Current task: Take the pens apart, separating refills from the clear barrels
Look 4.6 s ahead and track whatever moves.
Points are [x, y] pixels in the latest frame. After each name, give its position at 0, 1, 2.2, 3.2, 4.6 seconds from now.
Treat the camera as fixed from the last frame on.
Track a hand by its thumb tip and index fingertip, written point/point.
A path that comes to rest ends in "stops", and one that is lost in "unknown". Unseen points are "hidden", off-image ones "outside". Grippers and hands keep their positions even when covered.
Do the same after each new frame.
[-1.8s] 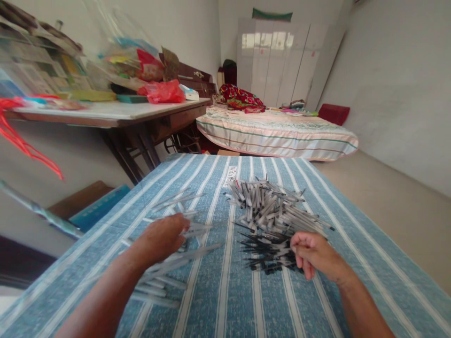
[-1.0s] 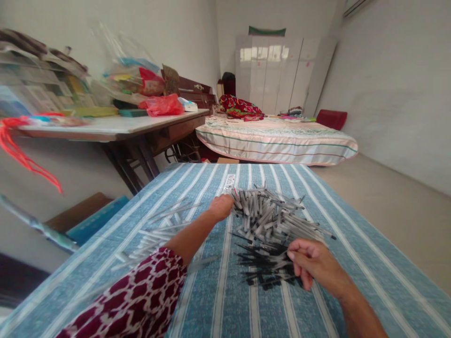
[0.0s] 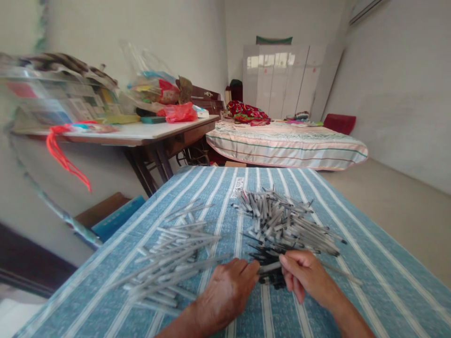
left hand: [254, 279]/[256, 280] [255, 281]/[248, 297] [256, 281]/[248, 298] unknown
right hand: [279, 256]/[286, 279] [276, 264]/[279, 270] [277, 259]/[283, 275] [301, 255]/[305, 262] [293, 246]/[297, 257]

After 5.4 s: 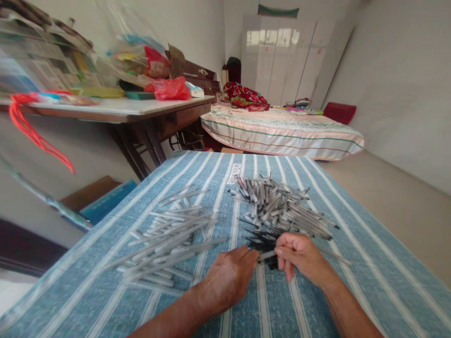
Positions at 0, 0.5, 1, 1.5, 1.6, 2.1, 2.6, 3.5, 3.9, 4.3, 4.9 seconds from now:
clear-barrel pen: hidden hidden hidden hidden hidden hidden hidden hidden hidden [241, 203] [241, 216]
left hand: [252, 265]/[255, 268] [250, 262]/[252, 266] [250, 262]/[251, 266] [251, 262]/[251, 267] [251, 261]/[252, 267] [253, 263]/[253, 270] [253, 264]/[253, 271] [214, 216]/[217, 212] [240, 196]/[238, 192] [241, 204]/[238, 201] [231, 229]/[231, 236]
right hand: [275, 248]/[279, 257] [274, 246]/[274, 251] [274, 245]/[276, 254] [273, 248]/[274, 253] [274, 243]/[276, 256] [275, 247]/[279, 244] [274, 248]/[277, 246] [298, 247]/[299, 244] [292, 241]/[294, 243] [287, 246]/[288, 247] [268, 260]/[269, 259]

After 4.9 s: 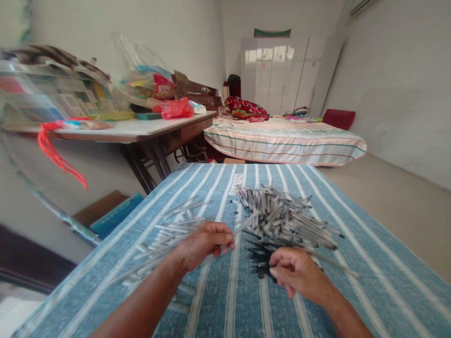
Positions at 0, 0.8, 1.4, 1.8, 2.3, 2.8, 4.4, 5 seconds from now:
clear-barrel pen: [243, 226] [259, 235] [250, 236] [247, 236] [234, 238] hidden hidden hidden
clear-barrel pen: hidden hidden hidden hidden hidden hidden [247, 213] [230, 241]
left hand: [233, 239]/[234, 247] [260, 239]/[262, 240] [251, 230]/[249, 235] [248, 229]/[243, 235] [242, 228]/[241, 230] [238, 233]/[235, 223] [249, 222]/[251, 219] [231, 244]/[237, 236]
right hand: [272, 271]/[273, 271] [269, 261]/[271, 276] [270, 261]/[270, 271] [272, 262]/[274, 269] [288, 251]/[286, 253] [296, 241]/[294, 244] [290, 250]/[287, 251] [287, 250]/[285, 252]

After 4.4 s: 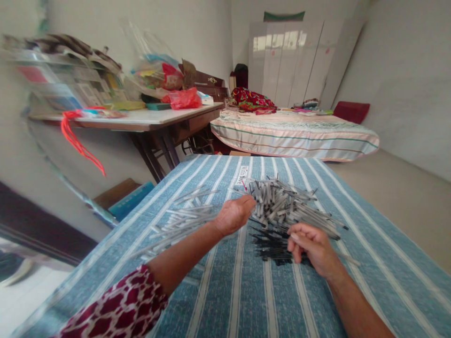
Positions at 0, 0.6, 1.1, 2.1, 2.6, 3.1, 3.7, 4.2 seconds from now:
clear-barrel pen: [251, 202] [234, 226] [217, 224] [256, 235] stops
left hand: [253, 209]/[255, 208] [236, 229]/[241, 222] [227, 224]/[226, 224] [249, 232]/[251, 231] [247, 231]/[249, 232] stops
right hand: [292, 236]/[289, 236] [289, 236]/[286, 238] [288, 238]/[285, 239] [280, 237]/[283, 252] [280, 235]/[280, 252] [278, 240]/[278, 246] [280, 237]/[281, 248] [276, 244]/[279, 242]

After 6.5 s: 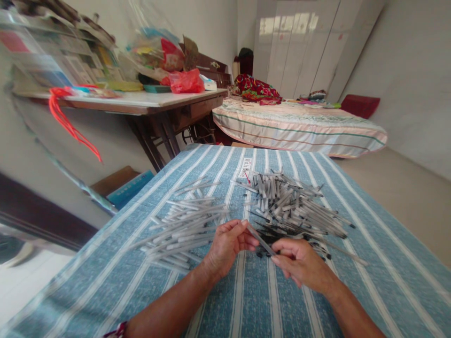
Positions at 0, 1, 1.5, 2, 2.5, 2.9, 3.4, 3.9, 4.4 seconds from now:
clear-barrel pen: hidden hidden [252, 187] [252, 191] [264, 222] [261, 225] [253, 230] [261, 251] [257, 254]
left hand: [250, 223]/[251, 232] [231, 205]/[225, 206] [255, 192]/[254, 187] [252, 185]/[254, 186] [256, 209]/[254, 211] [260, 213]/[259, 219] [256, 210]/[256, 216] [278, 248]/[270, 258] [276, 249]/[268, 259]
right hand: [272, 259]/[271, 260] [279, 247]/[280, 253] [282, 243]/[282, 248] [285, 236]/[282, 237] [279, 239]/[278, 253] [272, 245]/[279, 261] [268, 249]/[275, 266] [288, 228]/[288, 245] [285, 237]/[282, 244]

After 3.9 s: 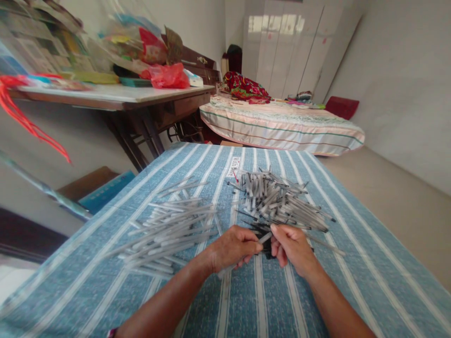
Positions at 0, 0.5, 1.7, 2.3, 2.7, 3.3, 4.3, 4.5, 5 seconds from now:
clear-barrel pen: [247, 252] [243, 255] [241, 256] [241, 257] [241, 256] [234, 246] hidden hidden hidden
black pen refill: hidden hidden hidden hidden hidden [267, 235] [266, 228] [267, 227] [267, 225]
left hand: [263, 248]/[255, 258] [261, 249]/[253, 259] [260, 252]/[255, 258] [260, 252]/[254, 259] [258, 250]/[253, 257] [249, 247]/[242, 255] [225, 202]/[226, 202] [241, 196]/[250, 193] [251, 196]/[253, 192]
right hand: [273, 226]/[273, 244] [270, 236]/[268, 243] [269, 239]/[268, 239] [270, 238]/[270, 246] [273, 238]/[274, 238] [275, 230]/[277, 240] [275, 227]/[277, 235] stops

